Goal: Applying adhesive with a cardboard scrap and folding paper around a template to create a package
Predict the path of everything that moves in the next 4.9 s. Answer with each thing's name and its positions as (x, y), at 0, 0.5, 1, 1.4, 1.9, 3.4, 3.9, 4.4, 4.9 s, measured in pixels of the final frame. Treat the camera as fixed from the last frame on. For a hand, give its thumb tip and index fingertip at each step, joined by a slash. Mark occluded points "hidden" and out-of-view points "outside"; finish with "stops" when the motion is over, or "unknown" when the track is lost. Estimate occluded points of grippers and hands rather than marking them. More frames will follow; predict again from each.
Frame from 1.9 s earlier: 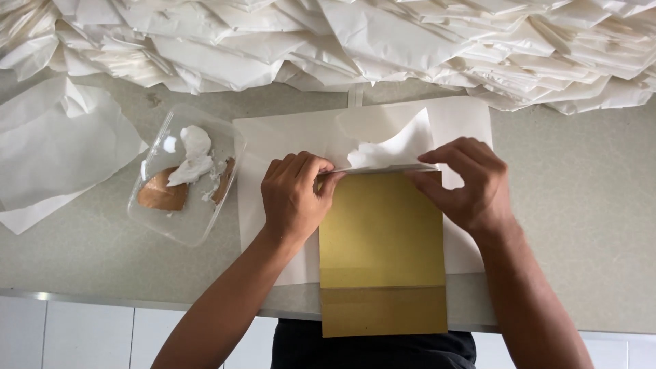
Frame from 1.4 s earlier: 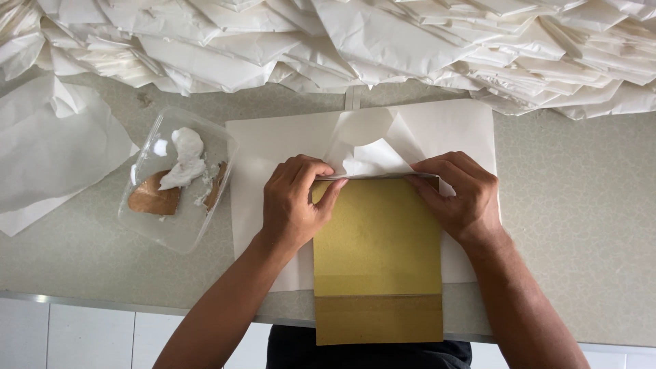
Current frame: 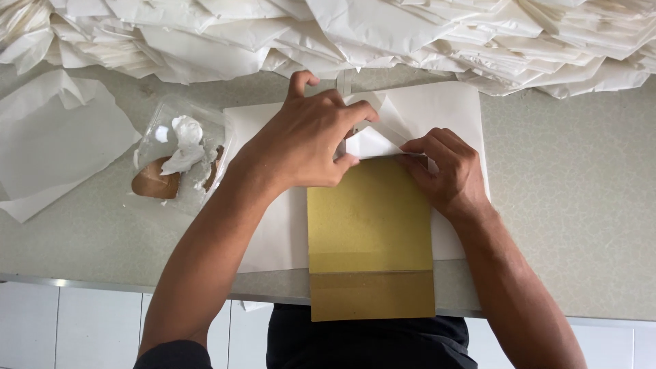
white folded paper: (379, 133) (379, 136) (374, 136) (373, 137) (365, 138) (362, 131) (367, 136) (364, 138) (364, 143)
yellow cardboard template: (371, 239) (370, 241) (369, 238) (366, 241) (365, 243) (363, 224) stops
left hand: (351, 164)/(366, 126) (337, 153)/(382, 113) (309, 155)/(345, 130) (315, 147)/(343, 140) (307, 148)/(318, 144) (348, 166)/(341, 166) (347, 173)/(344, 178) (346, 176)/(350, 183) (341, 181)/(354, 197)

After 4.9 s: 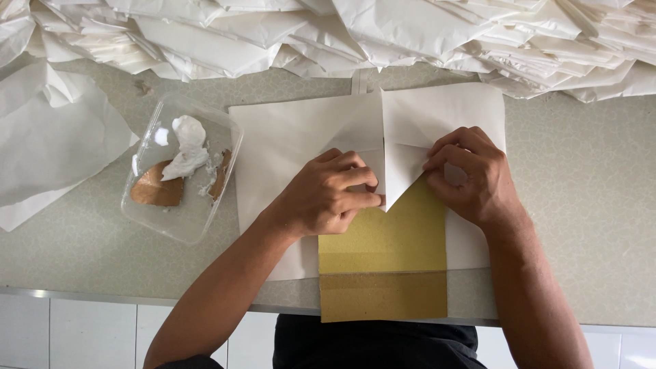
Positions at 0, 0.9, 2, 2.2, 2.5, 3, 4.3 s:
left hand: (360, 189)/(374, 206) (370, 181)/(371, 197) (381, 198)/(379, 186) (383, 209)/(377, 188) (376, 208)/(373, 163) (367, 194)/(370, 146) (383, 187)/(374, 186)
right hand: (429, 166)/(430, 171) (433, 159)/(434, 161) (434, 160)/(432, 161) (433, 160)/(433, 159) (439, 156)/(434, 159) (439, 154)/(432, 147) (432, 158)/(434, 155)

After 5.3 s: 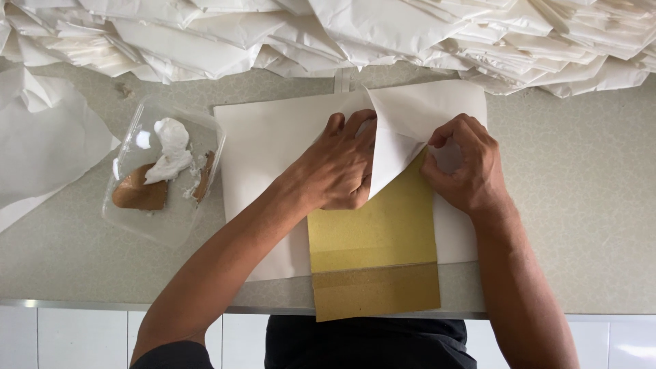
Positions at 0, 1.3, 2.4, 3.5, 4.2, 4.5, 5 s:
white folded paper: (383, 141) (369, 146) stops
left hand: (362, 176)/(377, 146) (360, 205)/(356, 163) (340, 131)/(351, 86) (333, 164)/(359, 136) (357, 140)/(370, 98) (375, 167)/(375, 102) (373, 186)/(386, 109)
right hand: (429, 152)/(435, 146) (423, 154)/(418, 151) (367, 210)/(369, 208) (364, 208)/(372, 203) (363, 240)/(390, 231) (379, 231)/(398, 226) (429, 137)/(452, 140)

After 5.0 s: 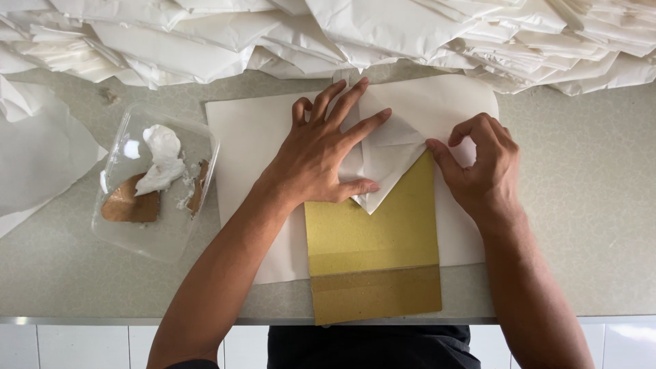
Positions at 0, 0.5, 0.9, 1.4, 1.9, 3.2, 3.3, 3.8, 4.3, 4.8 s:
left hand: (375, 192)/(388, 112) (375, 190)/(388, 118) (382, 181)/(388, 118) (374, 175)/(387, 120) (375, 173)/(387, 117) (374, 175)/(358, 110) stops
right hand: (433, 140)/(457, 144) (403, 168)/(432, 159) (404, 169)/(428, 144) (413, 155)/(438, 150) (368, 218)/(396, 194) (378, 122)/(369, 94) (373, 117)/(364, 89) (392, 124)/(388, 105) (409, 137)/(404, 120) (381, 116)/(376, 96)

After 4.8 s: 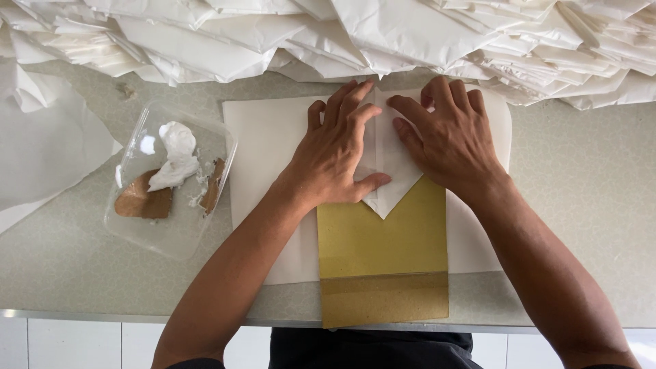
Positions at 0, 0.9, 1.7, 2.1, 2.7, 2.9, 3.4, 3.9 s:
white folded paper: (379, 151) (380, 150) (381, 153) (383, 152) (388, 153) (389, 156) stops
left hand: (388, 181)/(376, 113) (375, 165)/(364, 109) (368, 193)/(367, 165) (372, 201)/(383, 172) (379, 206)/(397, 167) (386, 221)/(400, 176) (382, 187)/(388, 163) (378, 190)/(391, 159)
right hand: (399, 121)/(395, 101) (388, 116)/(379, 91) (388, 116)/(380, 88) (388, 116)/(381, 89) (388, 116)/(380, 89) (389, 115)/(381, 91) (390, 115)/(385, 86) (384, 98)/(379, 87)

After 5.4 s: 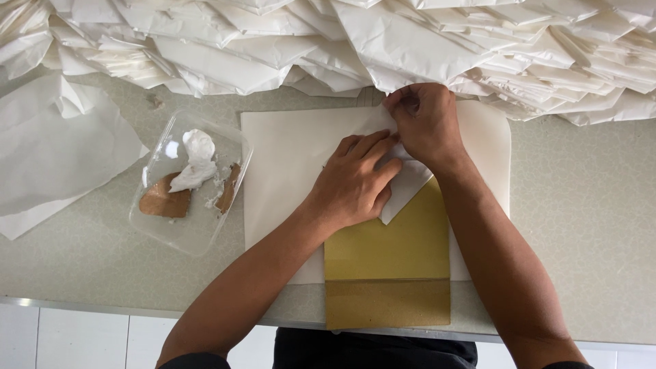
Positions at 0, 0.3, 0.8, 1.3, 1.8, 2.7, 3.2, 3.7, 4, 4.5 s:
right hand: (391, 105)/(390, 110) (391, 105)/(388, 109) (385, 106)/(387, 102) (382, 106)/(383, 108) (385, 106)/(387, 107) (401, 113)/(400, 112) (432, 131)/(418, 130) (423, 129)/(393, 107) (411, 125)/(386, 102) (398, 113)/(390, 101)

